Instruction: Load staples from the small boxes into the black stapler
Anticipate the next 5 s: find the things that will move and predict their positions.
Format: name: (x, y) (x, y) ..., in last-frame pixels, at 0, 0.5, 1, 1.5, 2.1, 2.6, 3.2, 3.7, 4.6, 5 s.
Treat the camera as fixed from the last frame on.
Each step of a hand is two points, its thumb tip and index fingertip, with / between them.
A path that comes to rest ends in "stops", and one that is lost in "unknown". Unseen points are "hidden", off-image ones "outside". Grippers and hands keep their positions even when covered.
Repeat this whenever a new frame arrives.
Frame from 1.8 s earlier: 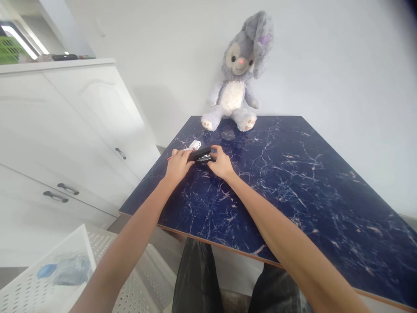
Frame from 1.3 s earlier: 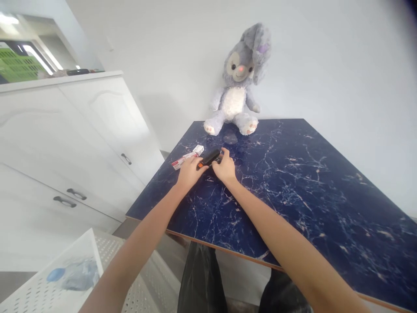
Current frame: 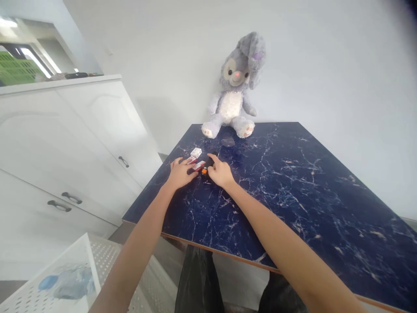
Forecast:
black stapler: (207, 168) (206, 166) (202, 161) (203, 157) (203, 157) (206, 160) (226, 171) (227, 173) stops
red and white staple box: hidden hidden hidden (199, 176) (201, 168) (206, 169) (224, 187) (237, 189) (237, 171) (241, 176)
left hand: (198, 171)/(197, 165) (186, 161)/(185, 163) (192, 164)/(192, 162) (180, 157)/(185, 157) (182, 158)/(182, 154) (204, 157)/(203, 150) (226, 178)/(228, 171) (228, 179)/(226, 175) (228, 169)/(232, 167) (232, 173)/(236, 170)
right hand: (212, 168)/(209, 154) (209, 169)/(208, 156) (209, 168)/(209, 151) (202, 179)/(198, 174) (206, 175)/(203, 173) (206, 183)/(201, 172) (234, 193)/(227, 186) (242, 194)/(241, 187) (240, 178)/(239, 166) (246, 176)/(240, 172)

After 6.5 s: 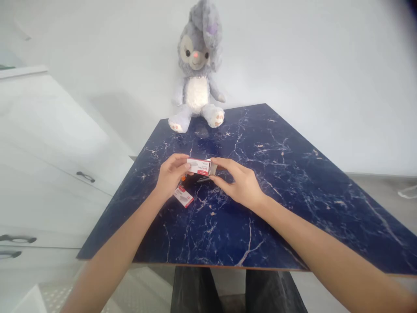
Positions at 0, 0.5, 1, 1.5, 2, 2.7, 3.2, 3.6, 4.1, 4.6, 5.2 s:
right hand: (215, 176)/(211, 161) (216, 174)/(210, 167) (216, 173)/(212, 172) (218, 169)/(213, 168) (221, 169)/(214, 160) (214, 172)/(215, 166) (216, 169)/(213, 162) (226, 162)/(223, 153) (218, 169)/(213, 160) (214, 173)/(212, 155) (210, 185)/(206, 156)

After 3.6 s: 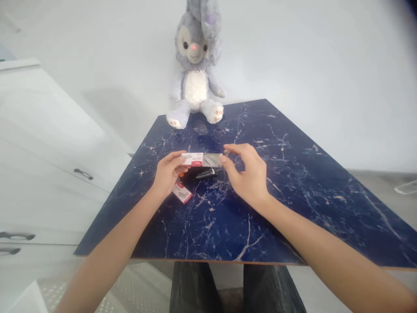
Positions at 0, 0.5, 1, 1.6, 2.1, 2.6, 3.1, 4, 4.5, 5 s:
red and white staple box: (193, 160) (196, 157) (199, 159) (197, 161) (197, 166) (205, 182) (204, 191) stops
left hand: (185, 158)/(185, 153) (187, 159)/(187, 154) (190, 162)/(189, 156) (192, 164)/(193, 157) (194, 168)/(196, 159) (197, 175)/(200, 172) (184, 175)/(188, 169) (184, 175)/(185, 171) stops
right hand: (226, 157)/(222, 148) (217, 164)/(212, 156) (213, 169)/(211, 151) (209, 181)/(205, 151) (206, 190)/(203, 156) (220, 161)/(220, 156) (222, 167)/(215, 169) (222, 166)/(221, 162) (223, 168)/(221, 169) (223, 170)/(221, 169)

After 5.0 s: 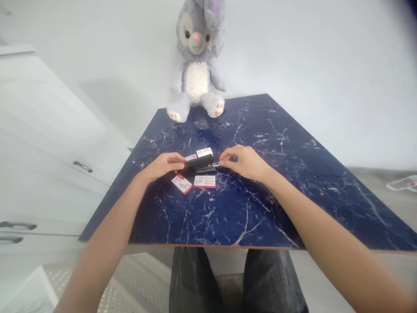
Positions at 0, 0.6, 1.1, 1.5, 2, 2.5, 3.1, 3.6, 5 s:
left hand: (184, 166)/(185, 163) (184, 166)/(185, 162) (184, 166)/(185, 164) (184, 166)/(184, 164) (184, 166)/(184, 165) (184, 166)/(183, 165) (184, 167)/(183, 165) (184, 166)/(183, 165) (183, 177)/(188, 165)
right hand: (223, 162)/(221, 161) (221, 163)/(222, 161) (222, 162)/(220, 163) (222, 156)/(222, 154) (232, 143)/(237, 143) (220, 165)/(218, 163) (218, 166)/(216, 163) (218, 166)/(217, 163) (232, 158)/(228, 156)

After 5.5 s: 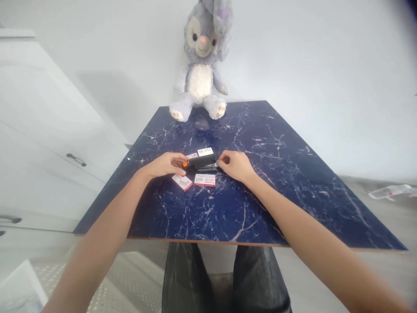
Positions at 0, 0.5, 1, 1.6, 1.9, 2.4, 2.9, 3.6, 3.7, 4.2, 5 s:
black stapler: (200, 162) (201, 162) (211, 159) (221, 163) (220, 165) (218, 164) (223, 169) stops
red and white staple box: (205, 180) (205, 180) (205, 180) (205, 180) (205, 180) (205, 180) (239, 191) (227, 146) (216, 154) (209, 167) (210, 169)
red and white staple box: (182, 182) (182, 182) (182, 182) (182, 182) (182, 182) (185, 179) (187, 177) (209, 169) (209, 170) (209, 177) (210, 179)
red and white staple box: (192, 156) (192, 156) (192, 156) (191, 157) (195, 164) (210, 171) (211, 177) stops
left hand: (185, 174)/(190, 163) (187, 175)/(193, 159) (200, 176)/(200, 162) (197, 163)/(200, 156) (198, 170)/(199, 162) (211, 180)/(212, 167) (191, 186)/(197, 163) (212, 182)/(210, 150) (209, 175)/(206, 146) (208, 178)/(210, 156) (199, 154)/(205, 151)
right hand: (222, 161)/(221, 162) (220, 161)/(218, 163) (229, 156)/(225, 153) (233, 158)/(228, 159) (228, 162)/(228, 168) (228, 161)/(226, 168) (233, 196)/(229, 182) (229, 148)/(230, 137) (219, 157)/(219, 150) (220, 155)/(218, 156) (221, 154)/(221, 152)

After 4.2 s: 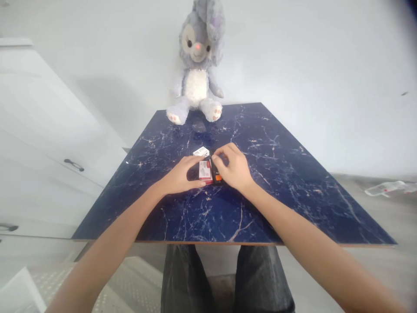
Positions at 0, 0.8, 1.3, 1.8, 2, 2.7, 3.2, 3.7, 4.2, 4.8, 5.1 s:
black stapler: (216, 171) (216, 171) (216, 171) (216, 171) (216, 171) (220, 175) (219, 180) (223, 184) (218, 169) (266, 141) (297, 131)
red and white staple box: (205, 170) (206, 171) (206, 171) (206, 171) (206, 171) (206, 176) (205, 173) (205, 175) (204, 172) (249, 154) (279, 142)
red and white staple box: (207, 183) (207, 183) (207, 183) (207, 183) (207, 183) (213, 203) hidden hidden hidden hidden hidden
small white box: (201, 152) (202, 157) (192, 158) (187, 160) (196, 158) (205, 167) (204, 168) (206, 168) (202, 163) (248, 140) (279, 129)
left hand: (205, 180)/(207, 159) (196, 157)/(202, 153) (188, 163)/(189, 150) (191, 164)/(187, 153) (195, 165)/(195, 157) (207, 188)/(191, 153) (211, 188)/(196, 158) (210, 189)/(201, 166) (208, 189)/(195, 155) (255, 168)/(241, 144) (286, 155)/(269, 135)
right hand: (216, 158)/(214, 158) (217, 156)/(217, 155) (217, 156)/(217, 158) (216, 156)/(216, 160) (216, 156)/(216, 161) (217, 156)/(217, 162) (220, 158)/(221, 167) (220, 165)/(221, 174) (213, 177)/(216, 154) (265, 164)/(263, 148) (295, 149)/(293, 138)

